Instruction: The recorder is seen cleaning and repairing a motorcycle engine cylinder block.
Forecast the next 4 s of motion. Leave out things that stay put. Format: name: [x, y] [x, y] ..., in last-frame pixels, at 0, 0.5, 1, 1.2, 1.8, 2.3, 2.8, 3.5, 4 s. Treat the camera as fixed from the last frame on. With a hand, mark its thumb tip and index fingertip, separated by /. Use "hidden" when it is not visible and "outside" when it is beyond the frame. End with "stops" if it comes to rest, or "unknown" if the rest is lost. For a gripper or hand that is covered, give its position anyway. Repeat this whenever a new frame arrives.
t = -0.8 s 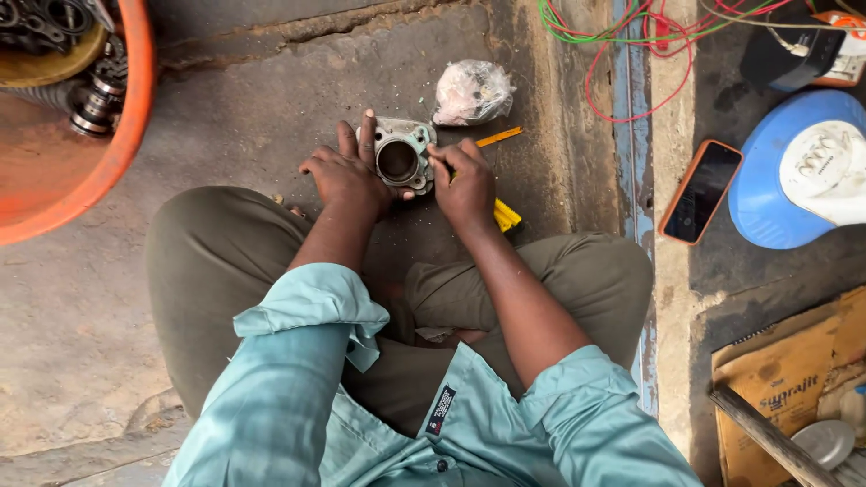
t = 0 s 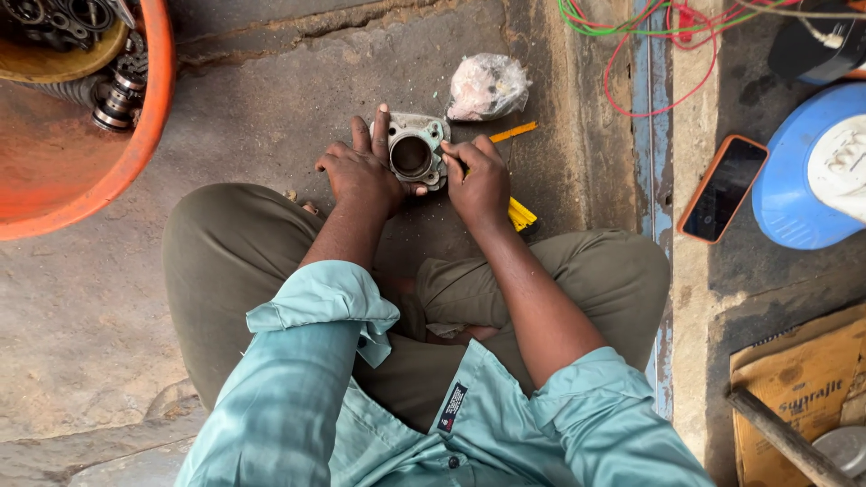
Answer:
small thin scraper blade: [442, 149] [440, 154] [441, 155] [440, 153] [443, 153] [440, 166] [440, 159] [431, 175] [436, 163]
right hand: [447, 157]/[446, 147] [446, 163]/[446, 153] [447, 163]/[446, 155] [444, 164]/[445, 154] [450, 168]/[450, 158] [446, 170]/[446, 161] [444, 165]/[445, 158] [438, 182]/[440, 174] [442, 170]/[444, 162]

